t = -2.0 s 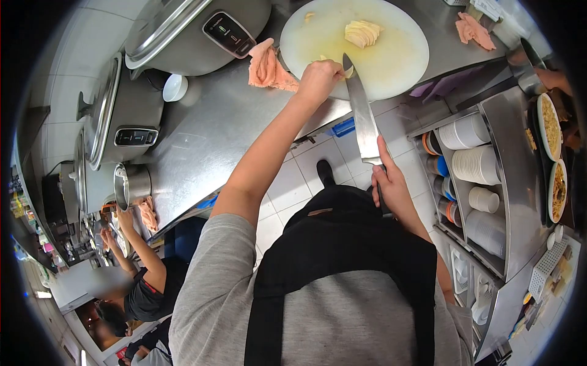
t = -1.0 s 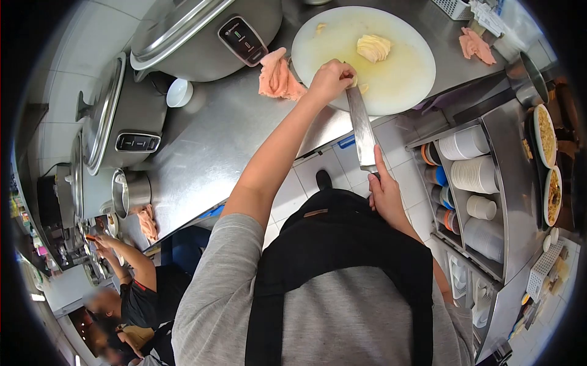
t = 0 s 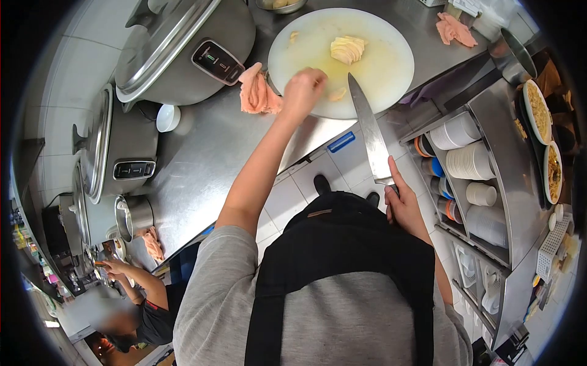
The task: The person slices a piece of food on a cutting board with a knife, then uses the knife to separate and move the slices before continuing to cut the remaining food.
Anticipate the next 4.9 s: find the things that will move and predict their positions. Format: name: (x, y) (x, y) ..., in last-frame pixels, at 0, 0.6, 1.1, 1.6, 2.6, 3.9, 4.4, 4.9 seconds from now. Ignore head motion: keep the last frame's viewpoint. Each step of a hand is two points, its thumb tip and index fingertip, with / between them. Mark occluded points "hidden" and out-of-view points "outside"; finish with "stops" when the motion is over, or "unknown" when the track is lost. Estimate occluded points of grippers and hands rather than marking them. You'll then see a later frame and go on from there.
large chef's knife: (373, 145) (379, 154) (379, 154) (377, 154) (379, 153) (372, 154) (370, 154) (361, 149)
left hand: (322, 85)/(321, 81) (332, 96)/(335, 89) (333, 95)/(340, 89) (334, 95)/(340, 92) (331, 96)/(333, 92) stops
right hand: (386, 191)/(390, 159) (394, 197)/(395, 165) (394, 199)/(394, 167) (393, 200)/(392, 168) (395, 199)/(396, 165) (389, 199)/(389, 166) (385, 200)/(385, 167) (375, 192)/(376, 161)

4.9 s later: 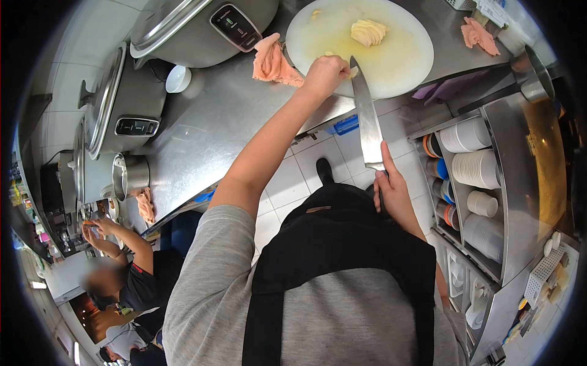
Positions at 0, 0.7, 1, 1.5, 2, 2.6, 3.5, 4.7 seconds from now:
large chef's knife: (370, 129) (360, 110) (354, 97) (350, 95) (349, 86) (347, 78) (356, 93) (400, 110)
left hand: (343, 73)/(346, 72) (339, 74)/(341, 73) (336, 72)/(338, 70) (331, 70)/(331, 69) (332, 70)/(332, 69) (333, 70)/(333, 70) (326, 46)/(325, 41) (349, 70)/(351, 65)
right hand: (378, 175)/(383, 144) (365, 148)/(373, 119) (356, 131)/(366, 104) (354, 134)/(363, 106) (352, 124)/(362, 96) (348, 114)/(358, 87) (369, 144)/(374, 109) (420, 159)/(419, 127)

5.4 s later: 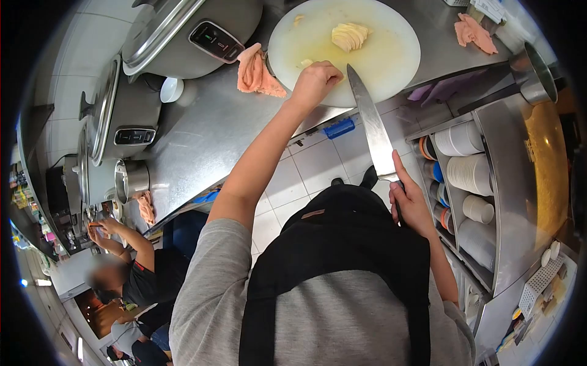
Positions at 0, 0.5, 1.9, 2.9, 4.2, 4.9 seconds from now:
large chef's knife: (376, 136) (373, 142) (366, 145) (353, 142) (347, 141) (337, 137)
left hand: (336, 80)/(340, 76) (336, 80)/(340, 77) (328, 81)/(329, 81) (323, 79)/(325, 77) (322, 79)/(323, 78) (322, 83)/(318, 77)
right hand: (392, 187)/(395, 153) (387, 193)/(391, 160) (380, 196)/(384, 161) (364, 189)/(369, 156) (354, 189)/(362, 157) (348, 184)/(354, 151)

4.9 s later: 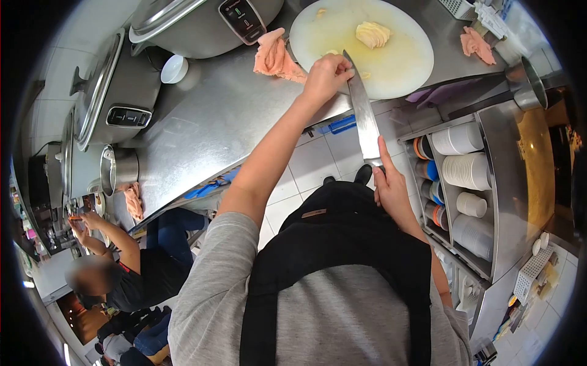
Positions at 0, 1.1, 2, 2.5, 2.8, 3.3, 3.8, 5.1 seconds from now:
large chef's knife: (366, 124) (407, 123) (414, 113) (401, 129) (392, 130) (384, 125) (380, 122) (371, 117)
left hand: (350, 73)/(346, 67) (356, 73)/(356, 70) (367, 69)/(367, 63) (363, 73)/(365, 72) (363, 74)/(364, 71) (359, 71)/(360, 69) (358, 71)/(358, 70) (352, 63)/(352, 60)
right hand: (375, 171)/(381, 139) (412, 177)/(422, 145) (426, 162)/(430, 129) (412, 176)/(415, 144) (398, 176)/(405, 145) (387, 168)/(396, 138) (383, 165)/(393, 135) (376, 160)/(384, 129)

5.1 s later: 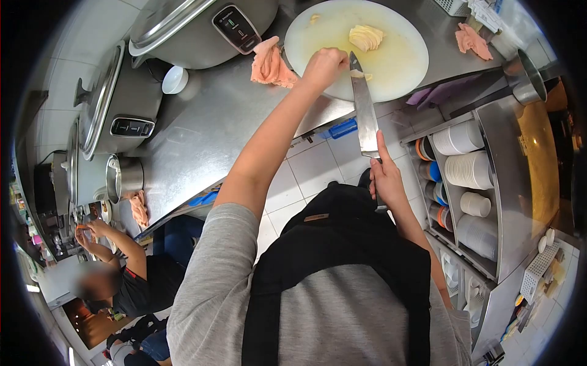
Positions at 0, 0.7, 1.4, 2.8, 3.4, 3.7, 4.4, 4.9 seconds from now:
large chef's knife: (366, 121) (418, 123) (441, 113) (404, 56) (421, 48) (427, 52) (423, 51) (412, 51)
small ginger chunk: (369, 77) (367, 76) hidden (314, 17) stops
small stack of ginger slices: (325, 59) (325, 59) (325, 59) (325, 59) (325, 61) (328, 60) (354, 42) hidden
left hand: (346, 68)/(345, 64) (360, 81)/(361, 72) (322, 57)/(315, 58) (309, 21)/(306, 17) (322, 69)/(326, 58) (325, 69)/(322, 61) (353, 48)/(345, 38) (360, 51)/(351, 44)
right hand: (372, 163)/(380, 132) (416, 170)/(430, 141) (445, 156)/(452, 130) (417, 106)/(423, 80) (438, 92)/(440, 67) (444, 95)/(445, 70) (447, 92)/(445, 67) (450, 93)/(434, 67)

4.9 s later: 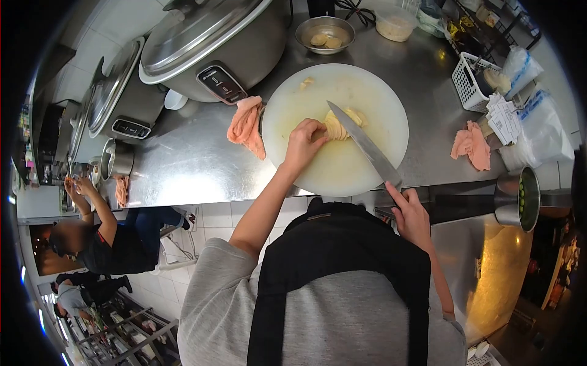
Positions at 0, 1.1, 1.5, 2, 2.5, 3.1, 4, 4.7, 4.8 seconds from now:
large chef's knife: (376, 157) (366, 159) (378, 153) (381, 145) (367, 157) (364, 158) (371, 155) (398, 130) (401, 133)
left hand: (327, 139)/(322, 129) (326, 140)/(323, 135) (327, 140)/(323, 134) (328, 140)/(323, 133) (326, 141)/(323, 134) (322, 139)/(322, 136) (326, 140)/(323, 136) (360, 132)/(352, 96) (367, 132)/(357, 98)
right hand: (397, 210)/(389, 183) (395, 210)/(384, 187) (396, 205)/(389, 178) (398, 202)/(393, 174) (390, 208)/(382, 183) (394, 207)/(379, 186) (392, 206)/(383, 178) (411, 191)/(411, 160) (413, 193)/(414, 162)

